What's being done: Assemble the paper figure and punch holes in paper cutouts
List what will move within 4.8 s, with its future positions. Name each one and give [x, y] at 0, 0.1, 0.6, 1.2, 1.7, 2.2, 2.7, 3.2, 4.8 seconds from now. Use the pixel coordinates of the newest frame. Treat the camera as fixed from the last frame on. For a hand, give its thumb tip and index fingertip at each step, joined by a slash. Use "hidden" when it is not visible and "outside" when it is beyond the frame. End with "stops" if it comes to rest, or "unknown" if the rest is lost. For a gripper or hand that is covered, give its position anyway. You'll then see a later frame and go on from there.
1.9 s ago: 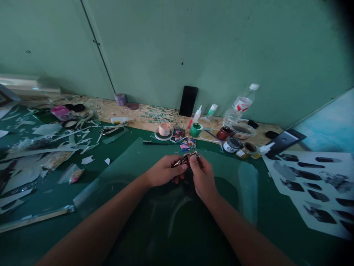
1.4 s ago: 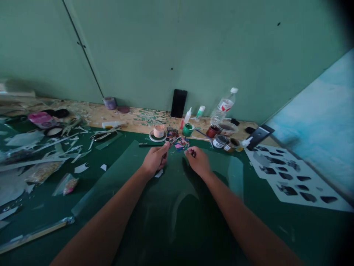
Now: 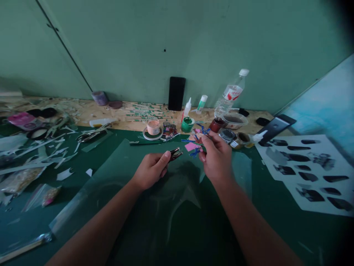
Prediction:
metal hole punch pliers: [173, 155] [173, 156] [174, 155] [176, 157] [175, 158] [176, 158] [176, 159] [177, 158] [180, 162]
left hand: [170, 152]/[165, 172] [170, 153]/[165, 172] [171, 155]/[166, 173] [174, 158]/[171, 172] [171, 157]/[169, 173] [169, 156]/[167, 174] [170, 157]/[166, 175] [170, 156]/[166, 175] [171, 162]/[180, 164]
right hand: [203, 135]/[203, 132] [201, 136]/[202, 130] [203, 138]/[205, 129] [203, 140]/[205, 128] [205, 141]/[209, 128] [207, 141]/[212, 126] [206, 142]/[211, 127] [206, 142]/[211, 127] [160, 167]/[159, 172]

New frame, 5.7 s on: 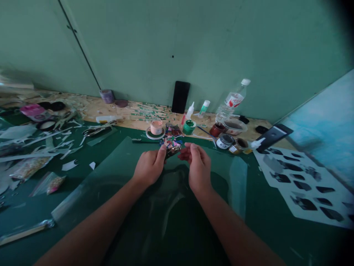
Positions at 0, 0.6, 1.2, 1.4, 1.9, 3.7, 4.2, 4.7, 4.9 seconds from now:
metal hole punch pliers: [171, 151] [184, 156] [168, 147] [169, 148] [170, 148] [158, 161] [153, 168] [155, 173] [156, 174]
metal hole punch pliers: [98, 130] [98, 130] [98, 130] [98, 130] [98, 130] hidden [84, 125] [158, 162] [185, 149]
left hand: [166, 146]/[164, 167] [180, 167]/[188, 158] [172, 152]/[169, 151] [172, 155]/[168, 152] [175, 152]/[169, 156] [110, 123]/[109, 119] [89, 120]/[91, 120] [149, 175]/[156, 172] [159, 179]/[148, 167]
right hand: [193, 144]/[185, 145] [182, 148]/[180, 151] [170, 155]/[169, 154] [172, 154]/[170, 153] [172, 151]/[171, 158] [162, 157]/[162, 167] [159, 170]/[153, 167] [151, 184]/[151, 170] [184, 155]/[178, 145]

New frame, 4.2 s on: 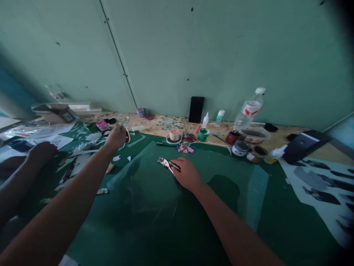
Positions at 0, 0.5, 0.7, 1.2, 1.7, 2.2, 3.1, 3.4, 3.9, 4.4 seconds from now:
metal hole punch pliers: [168, 165] [170, 168] [170, 169] [160, 165] [158, 164] [157, 164] [157, 163] [156, 163] [156, 163] [157, 158]
metal hole punch pliers: [126, 132] [169, 161] [194, 153] [177, 155] [166, 167] [166, 163] [166, 168] [167, 167] [164, 170] [178, 157]
left hand: [129, 128]/[130, 128] [163, 165]/[169, 165] [172, 172]/[164, 163] [155, 171]/[156, 166] [152, 169]/[154, 168] [150, 169]/[154, 167] [150, 169]/[153, 167] [150, 169]/[153, 168] [150, 169]/[153, 168] [146, 167]/[149, 165]
right hand: [172, 166]/[168, 164] [165, 173]/[166, 164] [192, 154]/[188, 148] [175, 163]/[175, 164] [170, 173]/[171, 176] [169, 168]/[169, 166] [174, 175]/[172, 173] [175, 174]/[172, 171] [174, 178]/[172, 175] [184, 164]/[186, 164]

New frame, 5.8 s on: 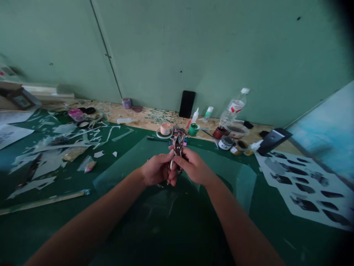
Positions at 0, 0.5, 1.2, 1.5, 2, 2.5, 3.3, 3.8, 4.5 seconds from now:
left hand: [174, 150]/[173, 168] [179, 151]/[178, 162] [177, 146]/[177, 165] [176, 146]/[174, 163] [174, 144]/[175, 166] [175, 145]/[174, 165] [176, 149]/[175, 166] [179, 152]/[178, 163] [178, 149]/[175, 163]
right hand: [174, 156]/[169, 149] [177, 152]/[175, 150] [177, 158]/[177, 161] [176, 157]/[176, 160] [181, 144]/[180, 162] [182, 142]/[178, 163] [181, 145]/[182, 163] [181, 144]/[178, 160] [179, 150]/[174, 156]

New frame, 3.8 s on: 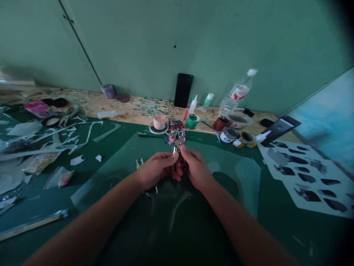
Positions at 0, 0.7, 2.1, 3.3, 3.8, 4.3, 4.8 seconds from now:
metal hole punch pliers: [143, 176] [143, 176] [143, 176] [140, 201] [138, 201] [145, 205] [147, 209]
metal hole punch pliers: [178, 147] [175, 147] [173, 147] [163, 167] [164, 171] [167, 166] [163, 177]
left hand: [180, 155]/[179, 168] [178, 152]/[175, 168] [175, 155]/[169, 170] [154, 204]/[147, 214] [149, 200]/[145, 207] [155, 210]/[147, 222] [151, 213]/[148, 220]
right hand: [181, 145]/[178, 164] [179, 151]/[173, 159] [177, 153]/[169, 157] [167, 169]/[162, 170] [168, 169]/[163, 173] [170, 171]/[166, 177] [169, 176]/[162, 181]

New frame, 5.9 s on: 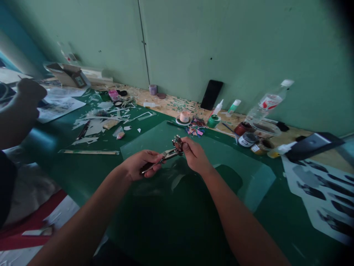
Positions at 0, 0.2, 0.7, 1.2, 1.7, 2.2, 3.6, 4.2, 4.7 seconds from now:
metal hole punch pliers: [164, 157] [165, 156] [161, 159] [159, 161] [159, 159] [160, 137] [152, 134] [145, 133] [144, 133]
metal hole punch pliers: [178, 144] [177, 144] [174, 146] [170, 149] [170, 148] [183, 139] [169, 152] [166, 157] [165, 159]
left hand: [164, 157]/[160, 162] [164, 157]/[161, 163] [162, 159]/[160, 165] [159, 159]/[159, 165] [161, 158]/[160, 165] [160, 135]/[162, 135] [150, 124]/[154, 134] [154, 124]/[152, 137] [153, 124]/[150, 134]
right hand: [182, 142]/[177, 148] [182, 143]/[176, 146] [178, 146]/[172, 147] [174, 150]/[169, 149] [173, 149]/[169, 149] [185, 137]/[183, 142] [170, 153]/[171, 153] [172, 155]/[168, 155] [170, 156]/[168, 155]

